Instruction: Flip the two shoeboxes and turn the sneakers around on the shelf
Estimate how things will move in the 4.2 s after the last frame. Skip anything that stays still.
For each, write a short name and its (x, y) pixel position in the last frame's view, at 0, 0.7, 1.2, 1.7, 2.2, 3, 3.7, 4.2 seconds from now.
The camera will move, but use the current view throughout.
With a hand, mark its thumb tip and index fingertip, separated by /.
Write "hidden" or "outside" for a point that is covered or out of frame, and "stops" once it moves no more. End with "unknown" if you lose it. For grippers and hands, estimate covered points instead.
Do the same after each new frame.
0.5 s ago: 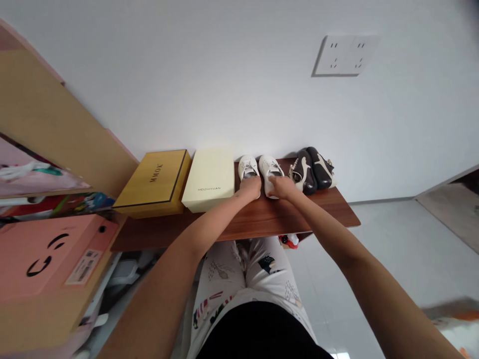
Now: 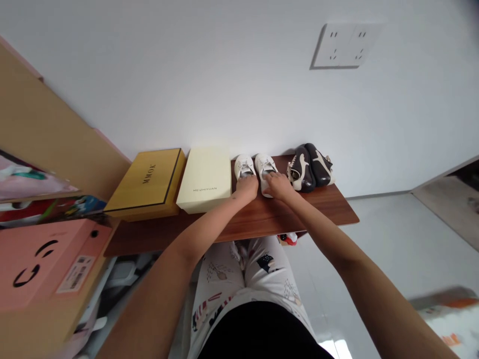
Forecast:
yellow shoebox: (147, 183) (147, 183) (147, 183) (147, 183) (147, 183) (147, 183) (133, 183) (156, 185)
cream shoebox: (206, 178) (206, 178) (206, 178) (206, 178) (206, 178) (206, 177) (207, 180) (216, 180)
black sneaker with cream laces: (321, 166) (324, 164) (318, 164) (316, 163) (311, 157) (315, 170) stops
left hand: (255, 190)/(253, 182) (310, 189)/(302, 182) (307, 189)/(308, 183) unknown
right hand: (265, 192)/(267, 182) (320, 182)/(326, 178) (320, 185)/(319, 177) (318, 185)/(316, 176) (319, 162)/(316, 149) (217, 206)/(220, 210) (185, 213)/(184, 207) (202, 220)/(198, 218)

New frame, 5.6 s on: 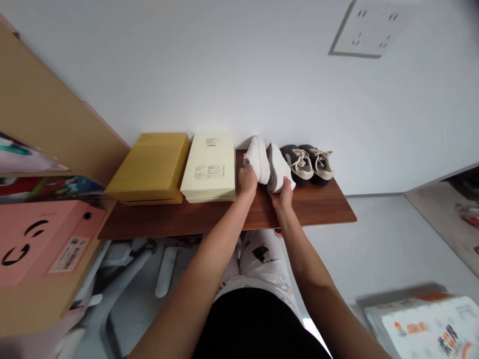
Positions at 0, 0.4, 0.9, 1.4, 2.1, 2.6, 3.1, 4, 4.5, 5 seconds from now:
left hand: (248, 167)/(253, 170) (270, 186)/(261, 171) (312, 165)/(309, 164) unknown
right hand: (285, 178)/(285, 177) (302, 192)/(305, 191) unknown

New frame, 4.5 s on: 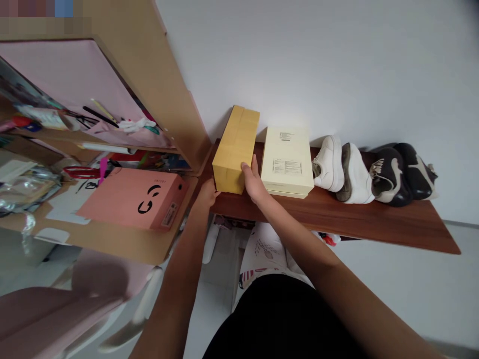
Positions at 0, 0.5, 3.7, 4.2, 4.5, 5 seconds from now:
cream shoebox: (287, 161) (287, 161) (292, 156) (297, 155) (286, 162) (285, 162)
right hand: (243, 161)/(255, 154) (242, 172)/(250, 167) (304, 172)/(309, 158) (325, 176)/(321, 165) unknown

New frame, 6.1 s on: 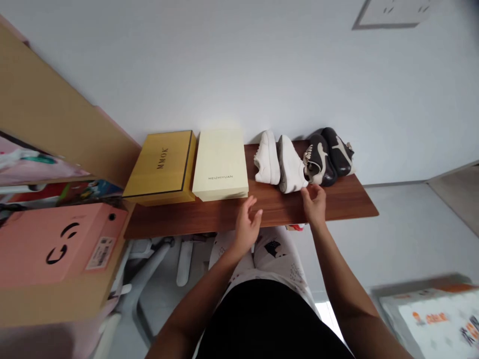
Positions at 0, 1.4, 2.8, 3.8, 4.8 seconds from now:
left hand: (259, 210)/(252, 196) (270, 180)/(270, 171) (329, 183)/(318, 175) (321, 177)/(323, 174) (263, 218)/(266, 216)
right hand: (302, 188)/(311, 183) (285, 183)/(285, 172) (339, 171)/(344, 171) (337, 178)/(337, 169) (286, 213)/(287, 205)

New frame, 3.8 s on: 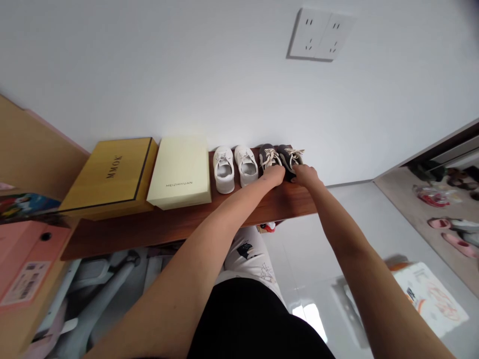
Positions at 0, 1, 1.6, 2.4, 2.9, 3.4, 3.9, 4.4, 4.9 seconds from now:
yellow shoebox: (112, 177) (112, 177) (114, 178) (100, 176) (114, 185) (116, 179) stops
cream shoebox: (181, 173) (181, 173) (182, 171) (183, 158) (190, 174) (188, 173) (184, 173) stops
white sneaker: (224, 170) (224, 170) (224, 170) (224, 170) (224, 170) (224, 170) (224, 170) (221, 168) (233, 165)
left hand: (278, 181)/(281, 178) (220, 223)/(224, 221) (75, 199)/(84, 211) (128, 211)/(126, 206) (142, 223)/(147, 221) (138, 218)/(143, 219) (139, 221)/(136, 212) (232, 189)/(227, 176) (222, 177)/(226, 180)
right hand: (293, 181)/(293, 174) (243, 216)/(244, 209) (192, 192)/(196, 201) (164, 193)/(163, 185) (171, 216)/(171, 216) (169, 215)/(169, 215) (174, 219)/(170, 214) (241, 180)/(249, 173) (261, 179)/(263, 180)

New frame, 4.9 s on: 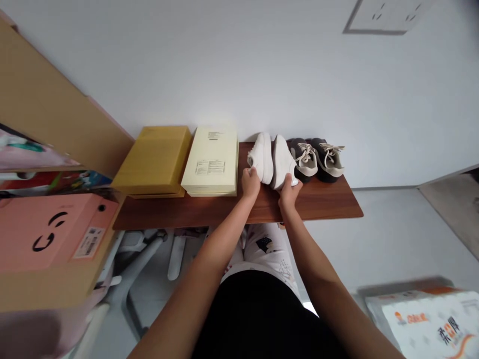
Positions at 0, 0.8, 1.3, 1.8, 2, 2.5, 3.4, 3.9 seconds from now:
left hand: (251, 169)/(254, 172) (322, 173)/(319, 167) (314, 173)/(313, 174) unknown
right hand: (292, 175)/(293, 176) (328, 168)/(336, 167) (346, 162)/(351, 165) (354, 180)/(354, 181) (342, 202)/(344, 199) (238, 195)/(242, 194) (160, 170)/(166, 168) unknown

